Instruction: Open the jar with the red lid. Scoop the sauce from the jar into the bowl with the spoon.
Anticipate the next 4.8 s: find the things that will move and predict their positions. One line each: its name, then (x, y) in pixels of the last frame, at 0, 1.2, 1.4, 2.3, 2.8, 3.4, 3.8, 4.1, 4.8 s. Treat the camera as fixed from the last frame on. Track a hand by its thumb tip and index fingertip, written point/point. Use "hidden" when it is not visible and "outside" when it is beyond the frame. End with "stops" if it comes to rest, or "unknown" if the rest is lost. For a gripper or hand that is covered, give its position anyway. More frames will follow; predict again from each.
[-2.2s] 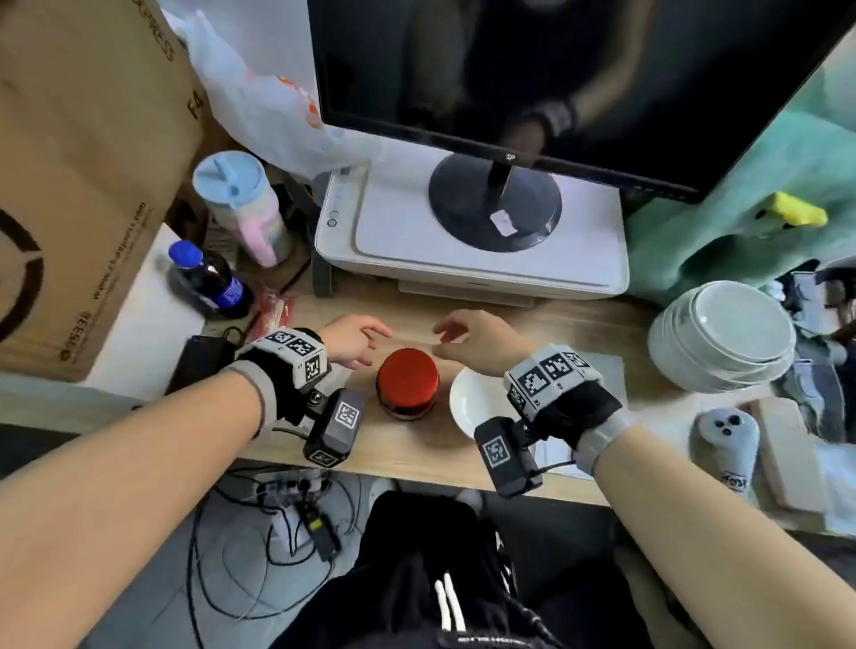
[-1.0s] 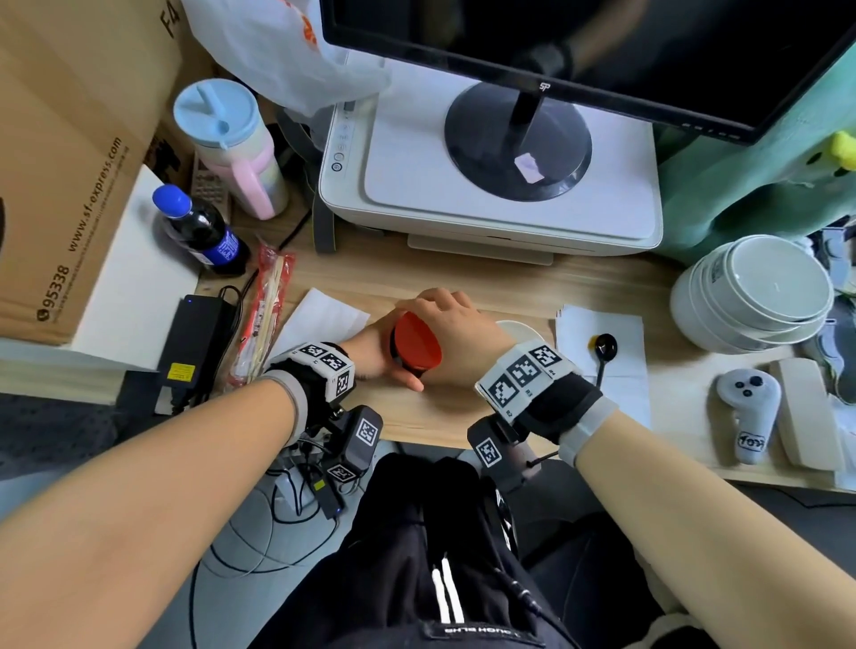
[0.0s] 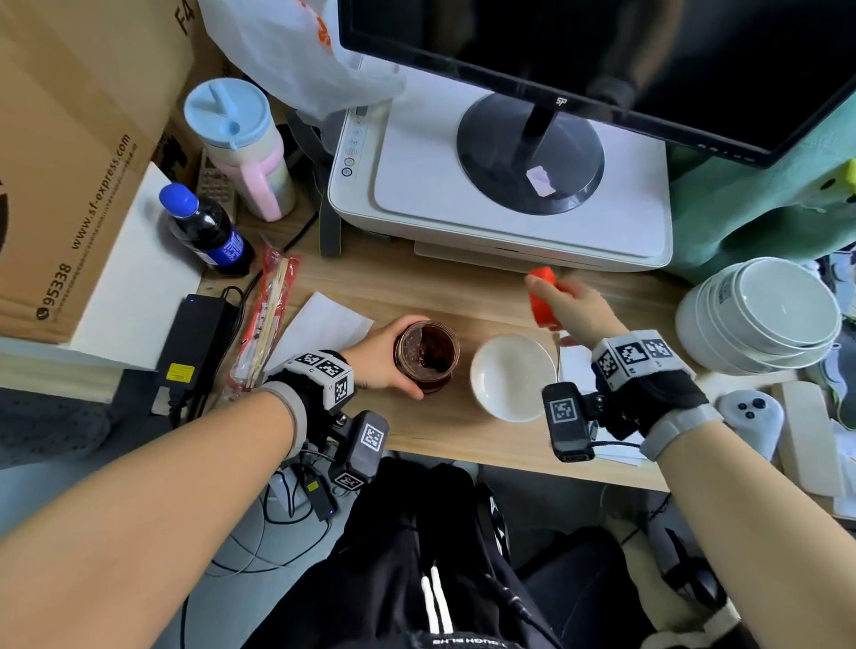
black spoon: (610, 382) (610, 382) (610, 382) (621, 385) (535, 346) (471, 327) (457, 339) (467, 339) (486, 342)
left hand: (423, 398)/(427, 323) (429, 387)/(430, 314) (432, 388)/(427, 315) (440, 388)/(421, 316) stops
right hand: (527, 278)/(542, 284) (600, 341)/(597, 356) (596, 384)/(607, 403) (596, 406)/(604, 415) (536, 358)/(539, 364) (485, 317)/(483, 319) (485, 326)/(480, 331) (493, 325)/(485, 336) (515, 338)/(508, 348)

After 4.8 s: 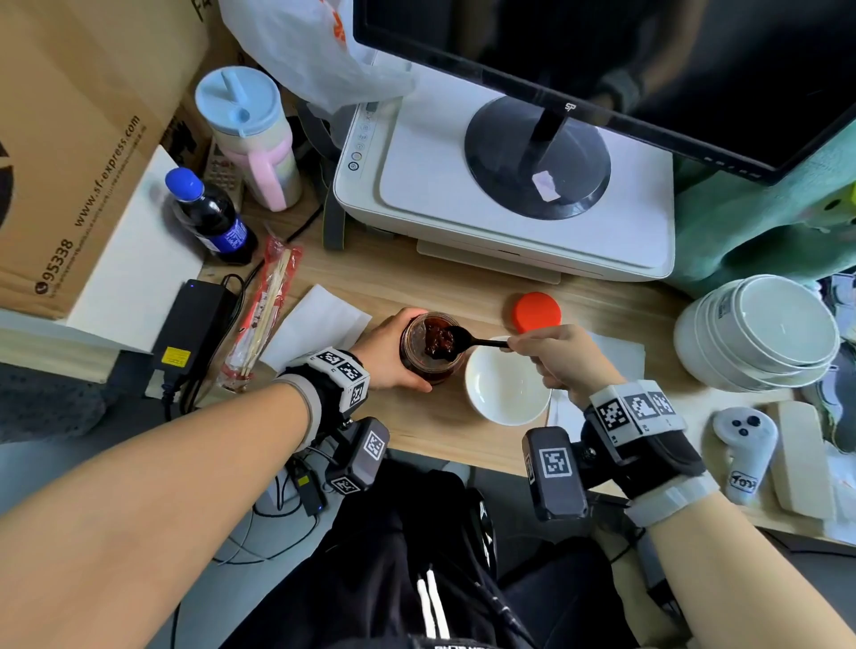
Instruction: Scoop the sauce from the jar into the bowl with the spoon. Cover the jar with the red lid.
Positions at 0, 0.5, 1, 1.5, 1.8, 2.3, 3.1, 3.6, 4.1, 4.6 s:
black spoon: (481, 343) (526, 336) (537, 389) (538, 387) (542, 387) (621, 370) (603, 399) (596, 370) stops
right hand: (511, 340)/(504, 350) (563, 344)/(561, 350) (558, 390)/(553, 393) (555, 389)/(554, 390) (559, 387)/(559, 392) (627, 395)/(625, 403) (599, 415)/(592, 423) (591, 352)/(589, 356) (532, 337)/(544, 288) (524, 339)/(554, 301)

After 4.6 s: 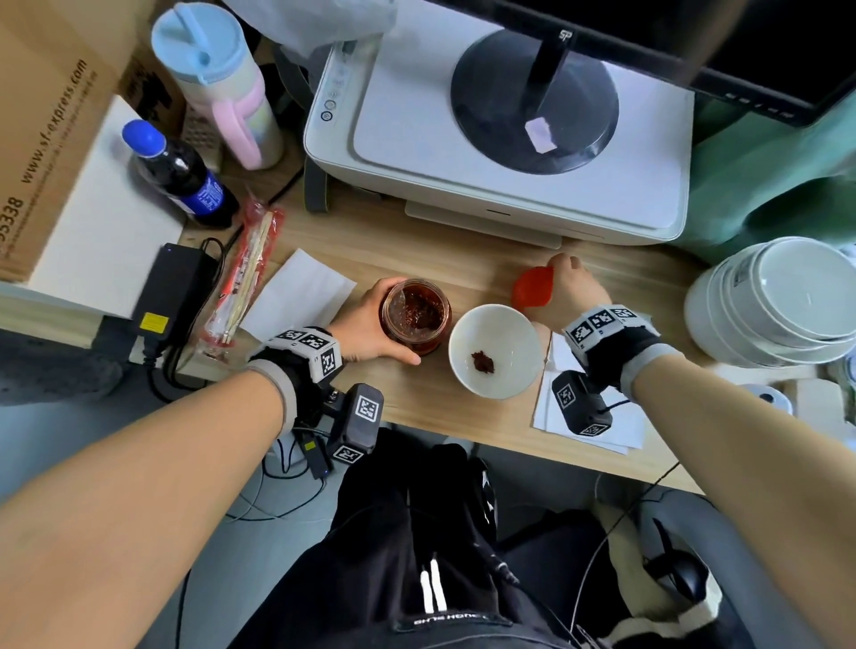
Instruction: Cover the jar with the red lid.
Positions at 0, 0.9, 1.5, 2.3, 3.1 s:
red jar lid: (535, 288) (411, 307) (405, 315) stops
glass jar of sauce: (416, 314) (400, 322) (395, 328) stops
right hand: (517, 308)/(552, 268) (408, 342)/(407, 268) (420, 335)/(387, 278) (411, 343)/(392, 271) (407, 342)/(389, 276)

